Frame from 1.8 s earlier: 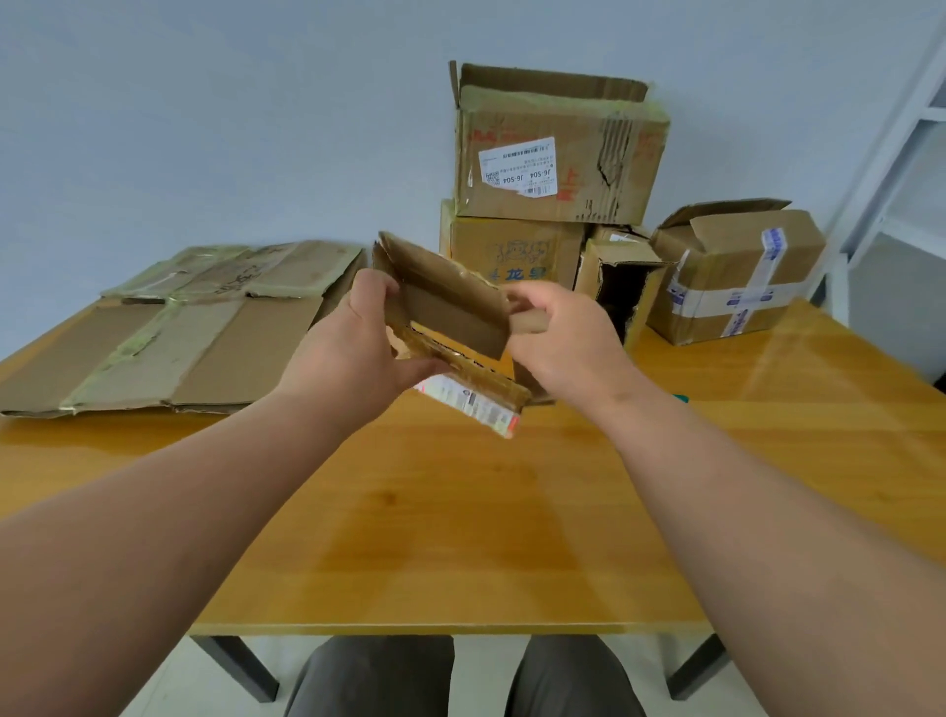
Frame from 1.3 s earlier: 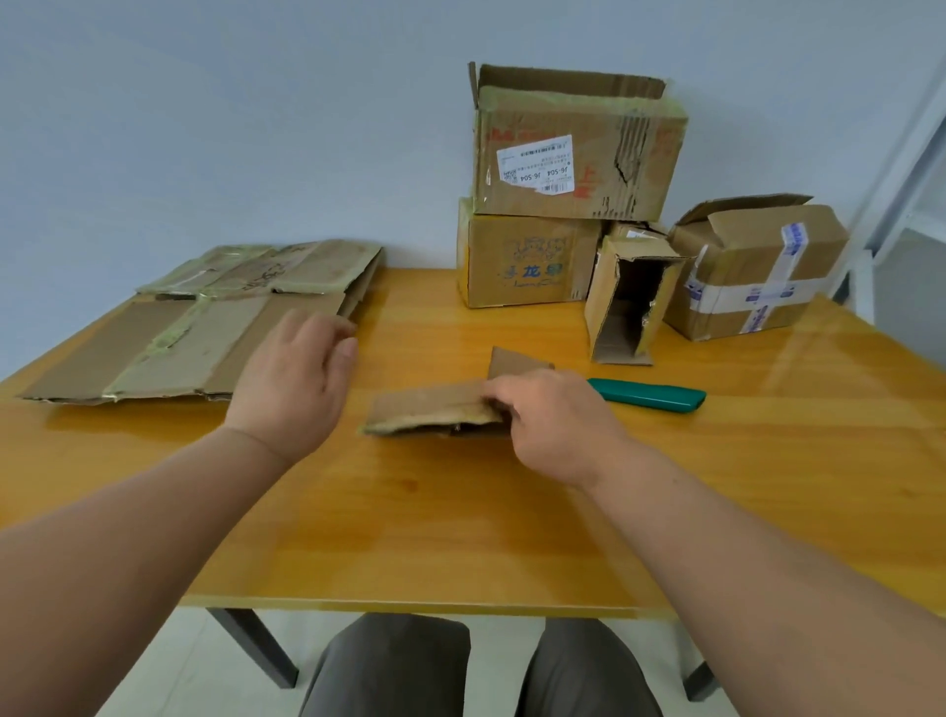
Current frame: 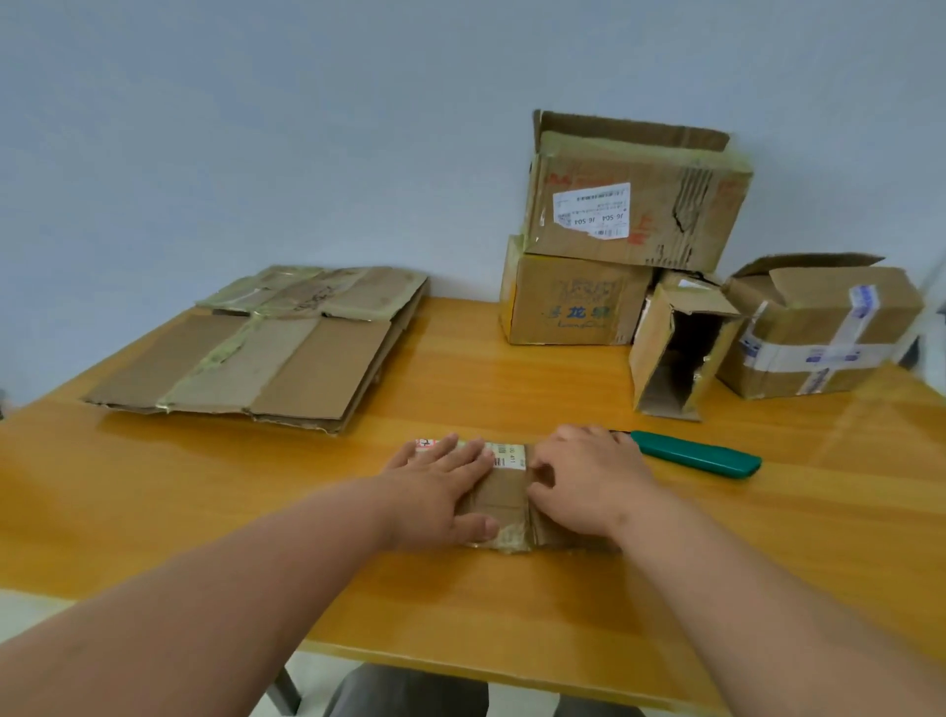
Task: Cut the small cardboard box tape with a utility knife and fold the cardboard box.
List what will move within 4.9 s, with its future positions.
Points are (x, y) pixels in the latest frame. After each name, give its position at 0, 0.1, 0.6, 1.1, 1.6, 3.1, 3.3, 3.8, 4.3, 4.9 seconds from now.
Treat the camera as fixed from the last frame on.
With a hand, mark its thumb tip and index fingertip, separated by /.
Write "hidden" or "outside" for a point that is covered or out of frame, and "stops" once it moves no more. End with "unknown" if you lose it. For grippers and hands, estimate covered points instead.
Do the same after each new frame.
small cardboard box with long barcode label: (504, 495) (504, 495) (522, 483) (389, 371) (315, 305) stops
small narrow cardboard box with white label: (681, 344) (681, 344) (681, 344) (681, 344) (681, 344) (681, 354) (668, 354) (540, 350) (500, 393) (516, 407)
left hand: (498, 519)/(494, 446) (495, 513)/(496, 445) (469, 468)/(453, 394) (353, 379)/(313, 301) (300, 306)/(295, 304) (594, 357)/(585, 321) (593, 356)/(581, 312) (530, 278)/(496, 288) (524, 368)/(481, 351) (494, 426)/(498, 320)
right hand: (520, 479)/(524, 468) (522, 494)/(525, 464) (556, 451)/(564, 452) (439, 382)/(454, 333) (311, 322)/(337, 319) (694, 360)/(719, 349) (718, 369)/(711, 373) (622, 369)/(594, 354) (534, 412)/(527, 370) (558, 401)/(552, 370)

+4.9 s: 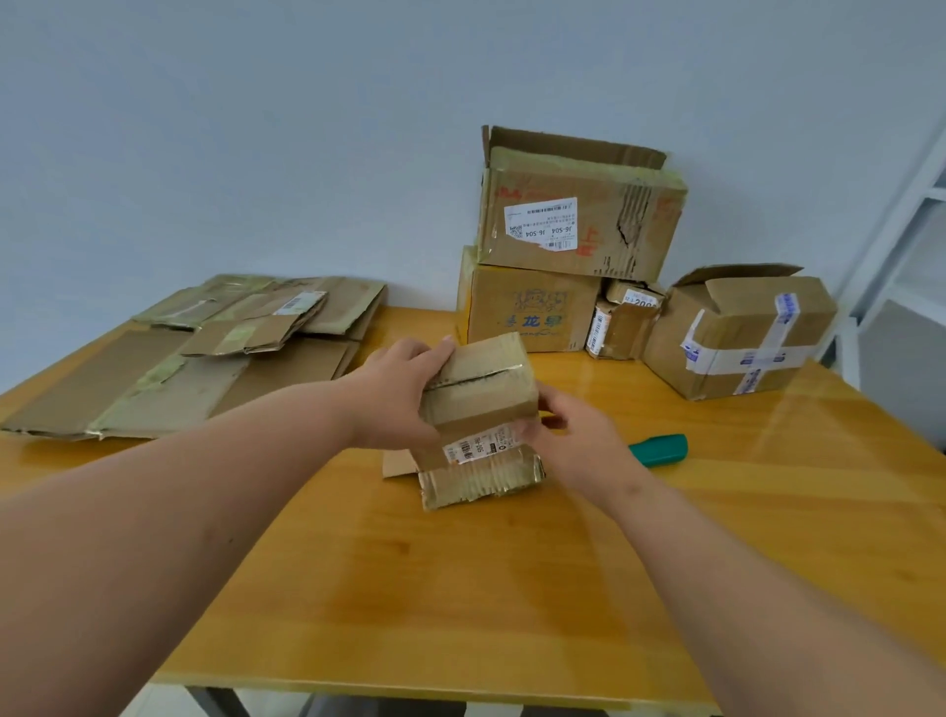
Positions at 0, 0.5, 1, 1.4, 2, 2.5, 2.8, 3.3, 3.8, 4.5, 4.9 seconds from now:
small narrow cardboard box with white label: (473, 418) (477, 435) (491, 465) (489, 467) (488, 465) (488, 464) (488, 464) (488, 465) (486, 465) (480, 463) (483, 474)
green utility knife: (655, 451) (619, 468) (644, 448) (636, 485) (634, 471) (633, 475) (635, 471) (647, 485) (665, 507) (647, 453) (509, 389)
left hand: (450, 441)/(452, 334) (480, 448)/(478, 363) (571, 459)/(531, 387) (571, 463)/(533, 384) (569, 461)/(533, 381) (571, 459)/(532, 382) (568, 459)/(534, 378) (571, 463)/(537, 379) (570, 469)/(537, 380) (501, 452)/(511, 389) (461, 467)/(476, 391)
right hand: (513, 413)/(506, 382) (639, 472)/(612, 436) (635, 421)/(624, 416) (604, 435)/(590, 426) (603, 423)/(588, 411) (603, 426)/(589, 428) (588, 426)/(588, 436) (597, 459)/(592, 447) (612, 487)/(603, 475) (627, 418)/(608, 400) (519, 369)/(481, 368)

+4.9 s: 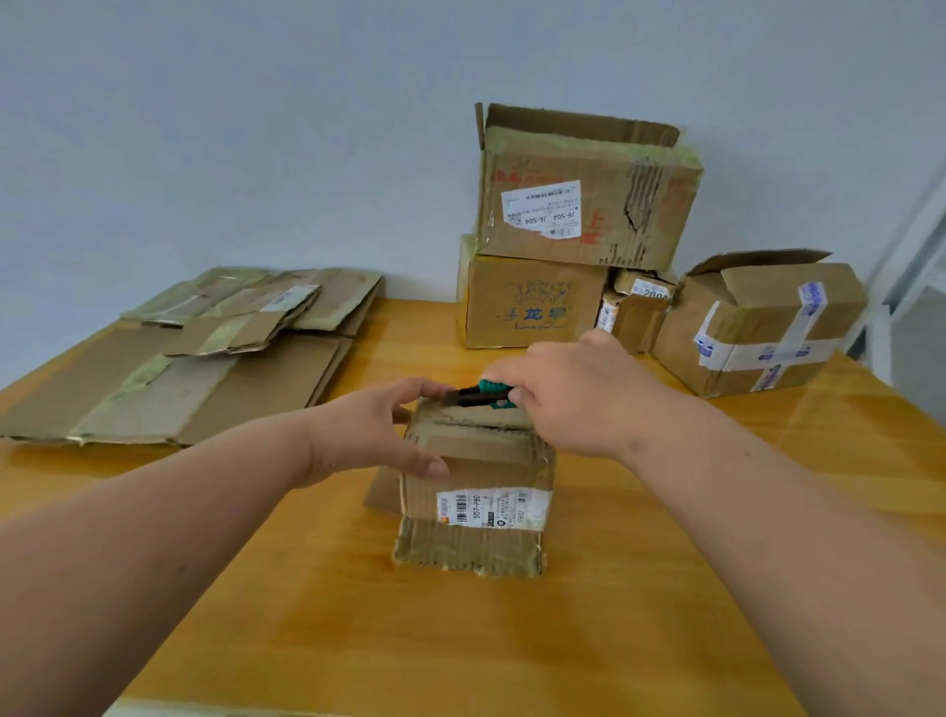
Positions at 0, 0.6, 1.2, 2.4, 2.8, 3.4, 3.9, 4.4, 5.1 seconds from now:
small narrow cardboard box with white label: (476, 480) (473, 484) (475, 483) (473, 468) (485, 474) (498, 464) (497, 468) stops
green utility knife: (500, 393) (464, 400) (470, 407) (675, 433) (590, 458) (584, 429) (623, 459) (624, 441) (618, 429)
left hand: (446, 479)/(465, 395) (445, 481)/(448, 388) (445, 478)/(447, 389) (447, 486)/(443, 387) (499, 496)/(462, 383) (486, 473)/(499, 406) (535, 488)/(540, 387) (552, 487)/(544, 397) (567, 481)/(548, 389)
right hand: (509, 374)/(470, 371) (481, 373)/(468, 395) (510, 370)/(471, 400) (681, 409)/(654, 421) (522, 450)/(530, 429) (544, 402)/(554, 396) (596, 441)/(592, 412) (610, 440)/(594, 416) (618, 440)/(600, 432)

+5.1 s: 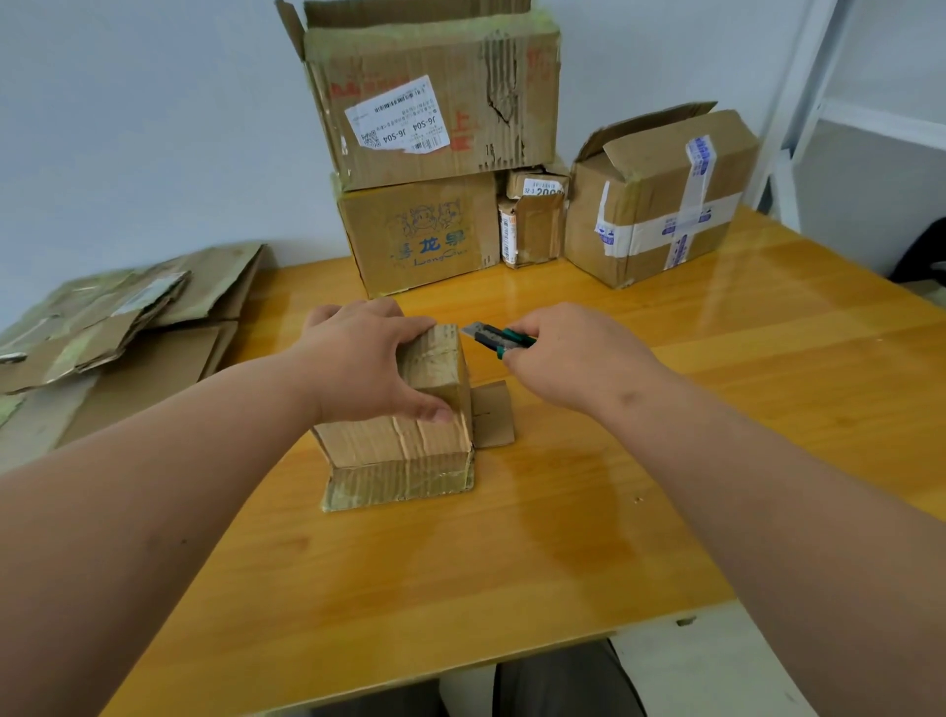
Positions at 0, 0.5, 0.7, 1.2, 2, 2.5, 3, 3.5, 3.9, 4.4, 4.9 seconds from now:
small narrow cardboard box with white label: (402, 417) (402, 417) (404, 417) (402, 418) (400, 417) (393, 417) (386, 423) (380, 430) (369, 411) (369, 408) (382, 395)
green utility knife: (510, 342) (500, 340) (501, 343) (508, 353) (537, 394) (607, 396) (602, 390) stops
left hand: (459, 411)/(441, 319) (462, 411)/(441, 318) (464, 411)/(440, 316) (464, 413)/(441, 317) (459, 418)/(436, 312) (427, 423)/(415, 334) (390, 420)/(381, 363) (392, 409)/(374, 366) (354, 405)/(330, 390) (345, 370)/(306, 313) (350, 348)/(328, 332)
right hand: (516, 353)/(501, 350) (508, 355)/(497, 359) (505, 356)/(501, 366) (516, 369)/(506, 372) (516, 396)/(493, 394) (560, 375)/(550, 361) (488, 329)/(474, 293) (438, 346)/(414, 342) (371, 359)/(422, 350) (386, 318)/(420, 341) (427, 304)/(442, 328)

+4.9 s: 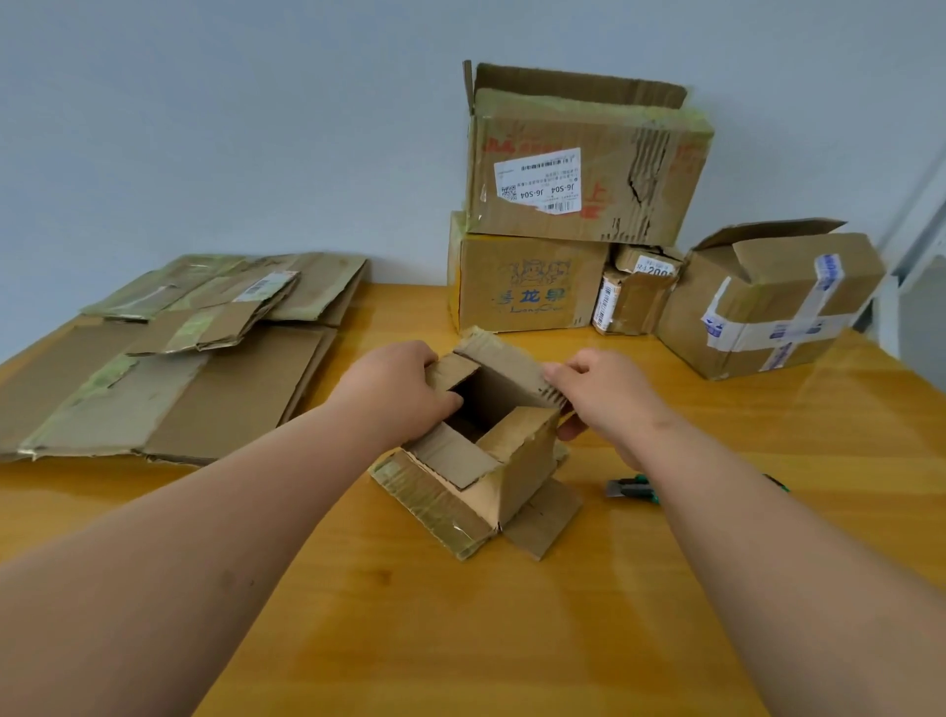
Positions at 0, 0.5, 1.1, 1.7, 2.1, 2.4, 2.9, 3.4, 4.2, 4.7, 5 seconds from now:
small narrow cardboard box with white label: (480, 441) (478, 439) (476, 359) (470, 447) (489, 461) (483, 462) (478, 478) (489, 479) (448, 425) (276, 309) (264, 315)
left hand: (462, 389)/(439, 366) (441, 325)/(434, 356) (388, 309)/(403, 316) (378, 431)/(382, 397) (474, 482)/(454, 446) (485, 468)/(469, 413) (480, 449)/(465, 398) (474, 482)/(450, 416) (350, 397)/(252, 326) (156, 306)/(140, 260) (144, 298)/(164, 286)
right hand: (545, 363)/(551, 388) (470, 404)/(529, 351) (537, 374)/(521, 321) (513, 513)/(473, 473) (506, 493)/(521, 432) (483, 479)/(494, 425) (476, 475)/(489, 416) (469, 466)/(483, 422) (487, 389)/(494, 404) (278, 317)/(293, 250) (246, 317)/(263, 307)

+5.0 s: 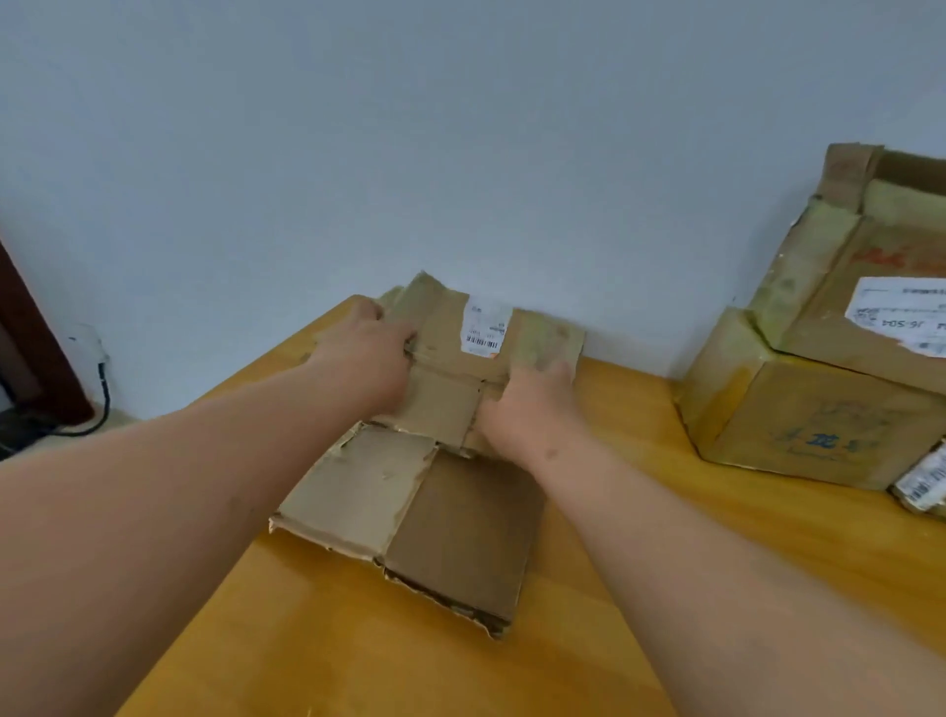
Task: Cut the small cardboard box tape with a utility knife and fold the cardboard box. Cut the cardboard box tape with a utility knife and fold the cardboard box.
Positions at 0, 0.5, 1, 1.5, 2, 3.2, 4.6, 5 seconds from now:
small narrow cardboard box with white label: (461, 367) (472, 393) (449, 368) (420, 332) stops
large cardboard box with red print: (865, 273) (865, 273) (865, 273) (865, 273) (895, 296) (734, 583) (687, 598) (685, 596)
left hand: (394, 354)/(408, 339) (453, 386)/(441, 349) (508, 352)/(498, 343) (795, 340)/(752, 277) (847, 307)/(823, 265) (885, 644)/(755, 526) outside outside
right hand: (494, 400)/(503, 385) (453, 415)/(485, 376) (578, 423)/(571, 404) (929, 438)/(927, 399) outside outside outside outside

